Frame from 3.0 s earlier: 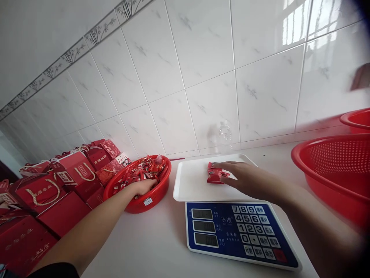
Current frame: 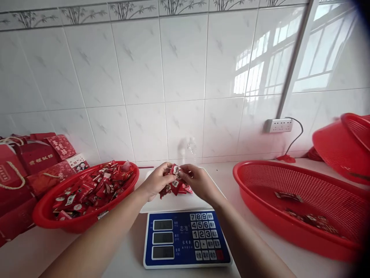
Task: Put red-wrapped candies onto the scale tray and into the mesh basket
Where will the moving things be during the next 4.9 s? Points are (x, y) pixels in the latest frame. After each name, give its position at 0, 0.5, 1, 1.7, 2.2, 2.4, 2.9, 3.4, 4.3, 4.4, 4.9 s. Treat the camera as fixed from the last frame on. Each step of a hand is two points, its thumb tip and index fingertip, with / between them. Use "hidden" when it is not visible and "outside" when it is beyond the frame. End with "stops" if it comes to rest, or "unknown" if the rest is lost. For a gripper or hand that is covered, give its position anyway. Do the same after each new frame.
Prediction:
handful of red-wrapped candies: (172, 181) (165, 184) (163, 184) (165, 189) (163, 185) (177, 180) (179, 181) hidden hidden hidden hidden
small red candy with white label: hidden hidden hidden hidden hidden hidden (186, 177) (177, 177) (172, 180) (172, 180) (170, 175)
left hand: (177, 177)/(176, 172) (173, 173)/(169, 174) (166, 156)/(163, 163) (168, 200)/(170, 194) (170, 191)/(166, 186) (178, 175)/(174, 173) (183, 173)/(180, 172) (178, 172)/(173, 161) (167, 172)/(167, 180) (167, 172)/(167, 180) (171, 173)/(174, 176)
right hand: (179, 172)/(176, 170) (196, 180)/(194, 177) (210, 152)/(206, 150) (193, 184)/(188, 182) (191, 178)/(187, 173) (193, 179)/(190, 172) (194, 182)/(188, 176) (178, 176)/(173, 174) (167, 183)/(168, 188) (167, 185)/(168, 189) (172, 178)/(174, 189)

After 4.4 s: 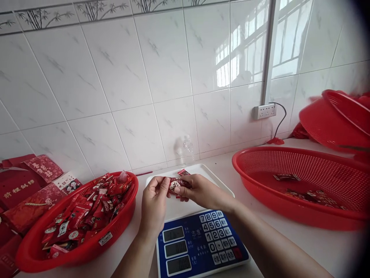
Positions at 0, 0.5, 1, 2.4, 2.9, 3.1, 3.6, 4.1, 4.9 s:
small red candy with white label: (176, 185) (173, 180) (105, 185) hidden hidden hidden hidden hidden hidden
large red candy packet: hidden hidden hidden hidden (93, 206) (98, 187) (180, 169) (202, 165) (207, 156)
left hand: (169, 177)/(170, 186) (174, 178)/(177, 180) (115, 184)/(112, 188) (112, 216)/(110, 215) (93, 210)/(89, 211) (106, 184)/(101, 184) (184, 169)/(180, 171) (177, 176)/(181, 171) (185, 171)/(182, 166)
right hand: (172, 192)/(173, 195) (176, 183)/(180, 194) (186, 177)/(185, 181) (212, 144)/(211, 142) (195, 162)/(191, 160) (196, 174)/(190, 169) (185, 176)/(180, 162) (201, 163)/(198, 150) (206, 152)/(203, 143)

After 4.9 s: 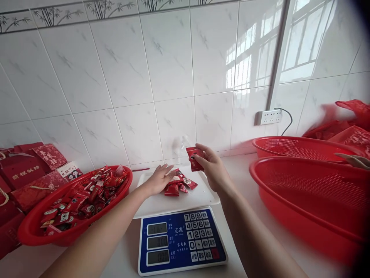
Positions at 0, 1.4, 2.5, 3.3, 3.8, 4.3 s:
large red candy packet: (196, 158) (120, 171) (114, 172) (103, 173) stops
square red candy packet: hidden (171, 174) (171, 174) (178, 175) (196, 171) hidden
left hand: (175, 171)/(175, 166) (118, 159)/(125, 157) (111, 159)/(116, 156) (100, 159)/(107, 156) stops
right hand: (195, 154)/(195, 145) (167, 196)/(163, 187) (216, 191)/(213, 176) (196, 178)/(190, 174) (214, 168)/(209, 163) (214, 176)/(212, 167)

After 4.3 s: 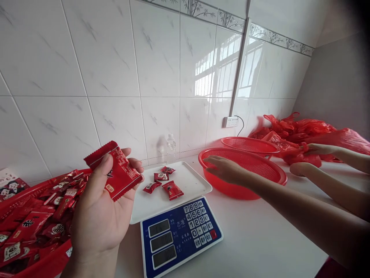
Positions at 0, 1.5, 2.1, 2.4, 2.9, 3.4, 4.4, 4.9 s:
handful of red-wrapped candies: (164, 183) (162, 176) (161, 181) (160, 184) (169, 181) (224, 161) (244, 178) (244, 178)
large red candy packet: (115, 171) (115, 172) (120, 172) (120, 172) (128, 173) (153, 170) (164, 177) (170, 181)
left hand: (110, 153)/(119, 151) (111, 153)/(122, 151) (118, 153)/(127, 152) (118, 154)/(126, 152) (129, 154)/(137, 153) (160, 167)/(159, 158) (163, 175)/(159, 166) (172, 184)/(173, 174)
right hand: (207, 168)/(202, 160) (151, 203)/(145, 195) (152, 180)/(156, 167) (149, 189)/(151, 176) (162, 181)/(165, 178) (214, 158)/(217, 159) (174, 172)/(168, 173) (172, 184)/(165, 182)

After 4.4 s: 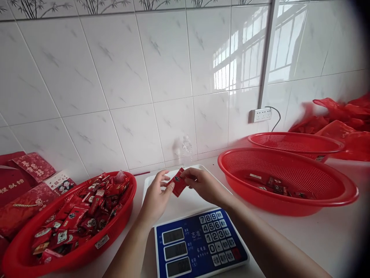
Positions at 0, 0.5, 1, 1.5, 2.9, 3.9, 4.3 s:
large red candy packet: (178, 182) (185, 186) (189, 183) stops
bunch of red candy packets: hidden hidden hidden hidden (178, 189) (187, 192) (185, 193)
left hand: (174, 182)/(171, 172) (184, 193)/(185, 181) (110, 209)/(113, 203) (116, 214)/(111, 218) (183, 191)/(182, 192) (184, 190)/(180, 186) (130, 190)/(128, 190)
right hand: (186, 179)/(181, 180) (186, 191)/(179, 187) (193, 185)/(188, 170) (194, 190)/(187, 174) (188, 186)/(180, 181) (198, 191)/(188, 187) (197, 185)/(192, 180)

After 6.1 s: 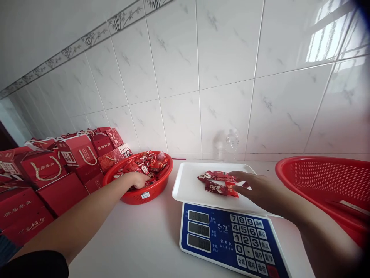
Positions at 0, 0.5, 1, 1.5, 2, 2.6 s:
few small red candies: hidden hidden (146, 153) (214, 164) (207, 164) (219, 172)
right hand: (233, 184)/(227, 176) (235, 183)/(229, 175) (232, 181)/(229, 174) (228, 167)/(225, 159) (232, 177)/(227, 172) (245, 191)/(225, 181)

